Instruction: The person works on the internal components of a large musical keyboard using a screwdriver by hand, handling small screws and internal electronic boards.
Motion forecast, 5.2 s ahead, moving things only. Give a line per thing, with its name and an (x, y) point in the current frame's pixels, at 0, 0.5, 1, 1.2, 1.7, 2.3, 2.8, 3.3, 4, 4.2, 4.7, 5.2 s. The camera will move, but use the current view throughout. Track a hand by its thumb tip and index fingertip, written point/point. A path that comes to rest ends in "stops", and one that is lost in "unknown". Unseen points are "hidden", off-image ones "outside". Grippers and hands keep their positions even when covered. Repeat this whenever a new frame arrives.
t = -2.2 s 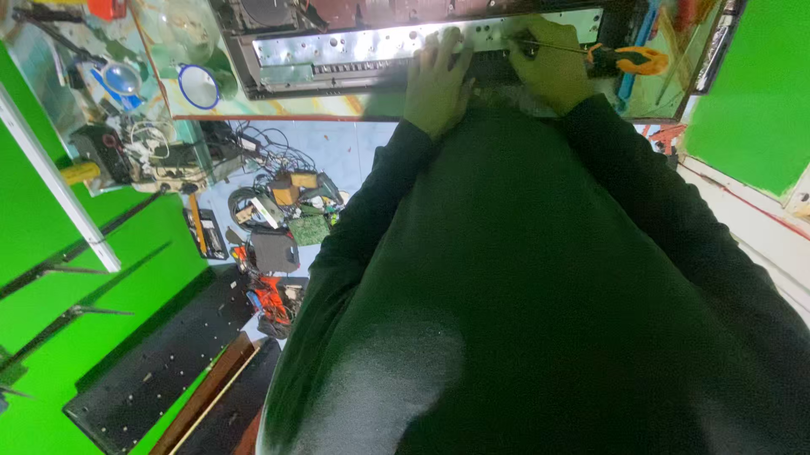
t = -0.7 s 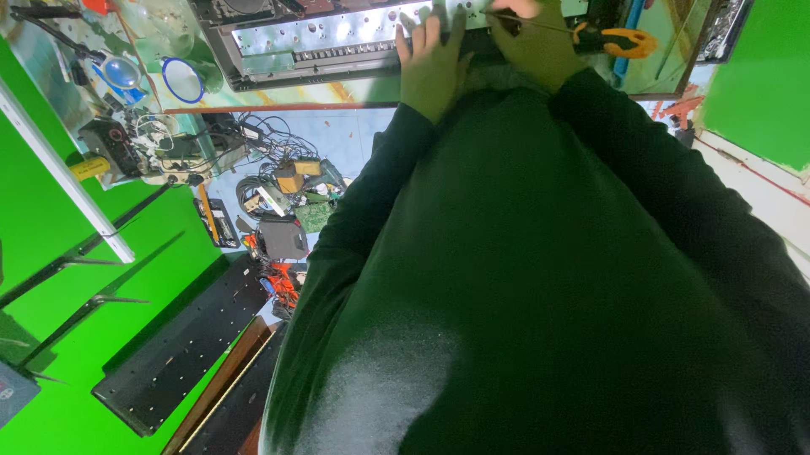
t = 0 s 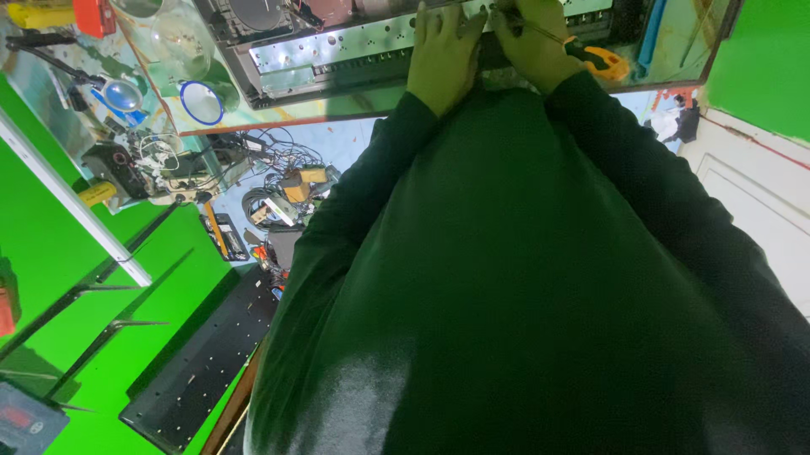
orange and black screwdriver: (576, 48) (568, 50) (513, 67) (504, 60) (477, 16) (471, 30) (469, 29) (476, 36) (456, 29) (457, 41) (461, 35) (457, 32)
left hand: (471, 45)/(480, 11) (476, 48)/(476, 17) (479, 61)/(483, 13) (493, 71)/(506, 35) (483, 23)/outside (475, 34)/(469, 19) (475, 31)/(470, 11) (475, 39)/(471, 7) (468, 29)/(463, 12) (466, 35)/(463, 10) (460, 37)/(466, 19) (466, 30)/(459, 7)
right hand: (500, 17)/(502, 11) (496, 20)/(498, 18) (490, 40)/(488, 23) (482, 39)/(471, 24) (497, 6)/outside (462, 50)/(445, 21) (467, 48)/(458, 7) (461, 57)/(453, 10) (452, 49)/(459, 16) (453, 46)/(440, 20) (460, 51)/(447, 15) (450, 54)/(443, 14)

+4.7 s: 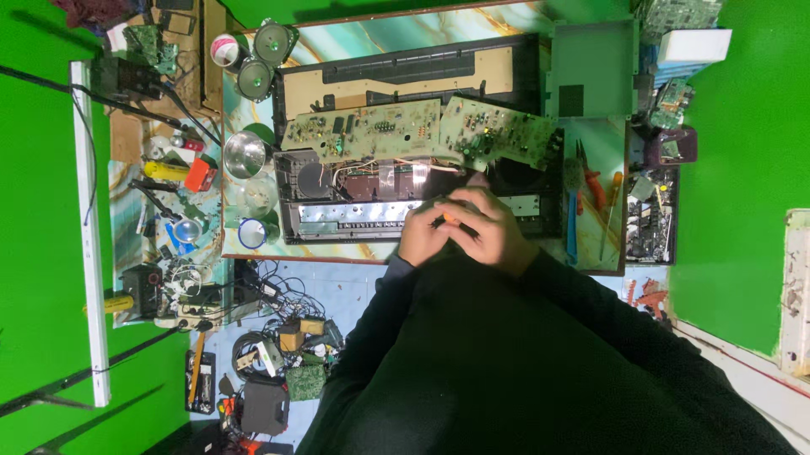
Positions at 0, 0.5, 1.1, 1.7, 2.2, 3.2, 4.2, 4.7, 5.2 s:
orange and black screwdriver: (451, 219) (449, 216) (454, 223) (462, 209) (463, 212) (458, 214) (462, 207) (467, 203) (455, 202)
left hand: (450, 221)/(455, 212) (454, 218)/(451, 205) (455, 228)/(458, 211) (461, 219)/(460, 201) (462, 216)/(458, 197) (458, 221)/(454, 203) (463, 218)/(466, 199) (463, 212)/(462, 194) (458, 212)/(460, 196)
right hand: (449, 225)/(444, 205) (443, 225)/(441, 204) (452, 226)/(451, 213) (457, 217)/(452, 197) (455, 218)/(454, 192) (453, 226)/(453, 194) (462, 214)/(456, 191) (459, 211)/(460, 190) (454, 219)/(455, 194)

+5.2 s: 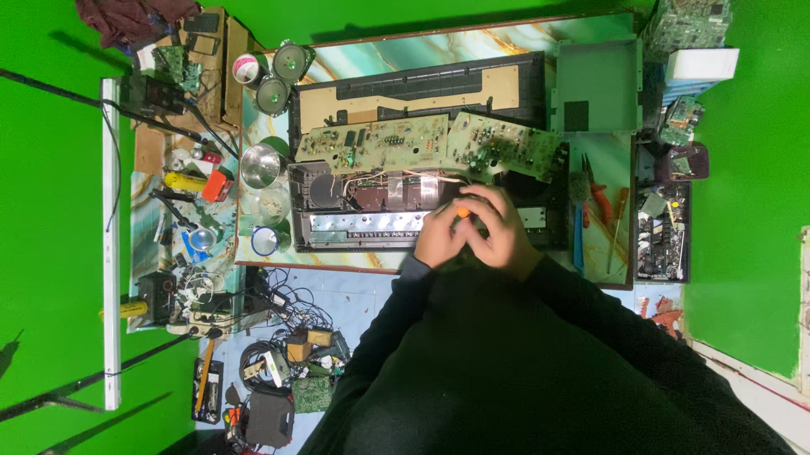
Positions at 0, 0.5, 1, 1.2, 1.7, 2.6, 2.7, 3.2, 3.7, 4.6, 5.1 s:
orange and black screwdriver: (463, 211) (467, 213) (462, 211) (467, 214) (497, 229) (523, 215) (523, 216) (523, 216) (532, 214) stops
left hand: (466, 221)/(468, 205) (468, 220)/(462, 202) (472, 217)/(468, 204) (468, 219)/(467, 204) (480, 236)/(472, 208) (465, 229)/(464, 220) stops
right hand: (462, 227)/(463, 201) (463, 224)/(468, 197) (472, 217)/(470, 193) (485, 211)/(480, 201) (474, 225)/(473, 221) (480, 218)/(481, 218) stops

